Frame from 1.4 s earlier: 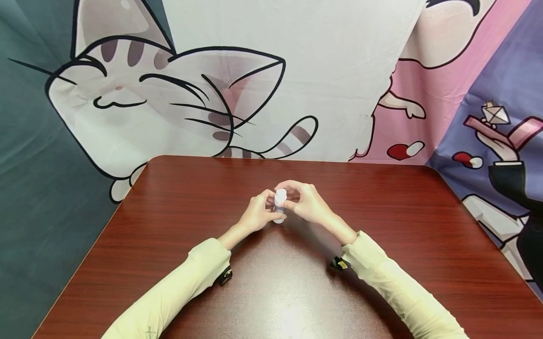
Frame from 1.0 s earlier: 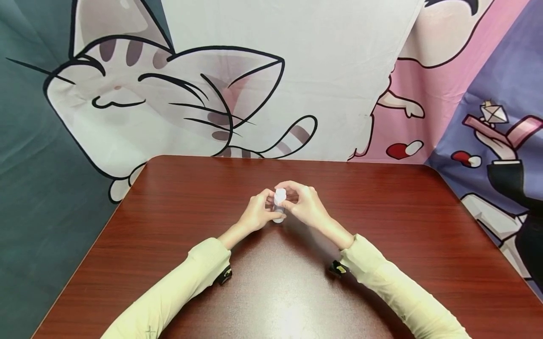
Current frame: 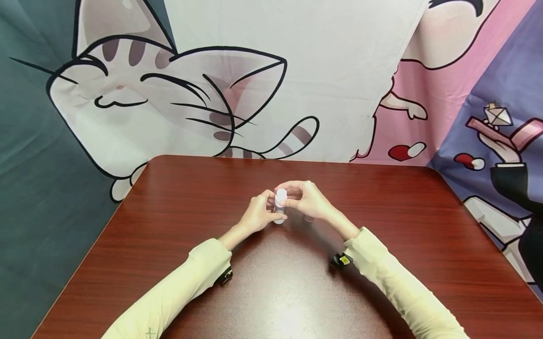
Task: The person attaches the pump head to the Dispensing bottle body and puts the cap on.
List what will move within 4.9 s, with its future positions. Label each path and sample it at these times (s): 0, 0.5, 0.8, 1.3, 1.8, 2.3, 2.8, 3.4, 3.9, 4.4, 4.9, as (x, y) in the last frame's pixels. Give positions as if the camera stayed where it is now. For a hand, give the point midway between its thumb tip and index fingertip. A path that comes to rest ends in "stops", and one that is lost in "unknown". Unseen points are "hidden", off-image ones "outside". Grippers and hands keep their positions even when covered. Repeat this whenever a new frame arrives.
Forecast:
right hand: (277, 198) (277, 197) (278, 198) (278, 198) (278, 198) (277, 198) (282, 196) (296, 194) (308, 201) (310, 206) (310, 209)

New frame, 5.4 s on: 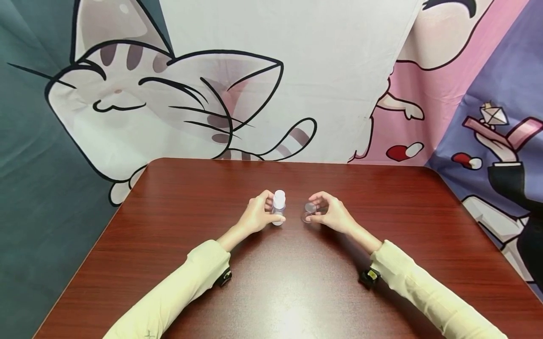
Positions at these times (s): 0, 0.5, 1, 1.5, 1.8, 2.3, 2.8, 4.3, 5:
clear plastic cap: (310, 212) (310, 211) (309, 211) (306, 209) (305, 204) (302, 194) (298, 186) (283, 182) (279, 189)
right hand: (308, 211) (308, 212) (307, 213) (303, 211) (301, 205) (299, 193) (296, 185) (280, 182) (278, 188)

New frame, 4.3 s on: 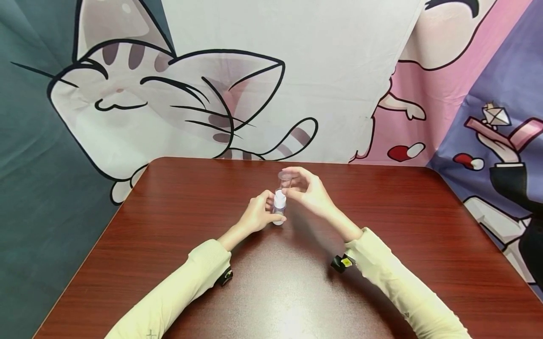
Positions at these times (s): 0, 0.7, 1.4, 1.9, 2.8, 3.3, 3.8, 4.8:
clear plastic cap: (284, 182) (281, 188) (280, 194) (280, 197) stops
right hand: (281, 181) (278, 188) (279, 194) (278, 197) stops

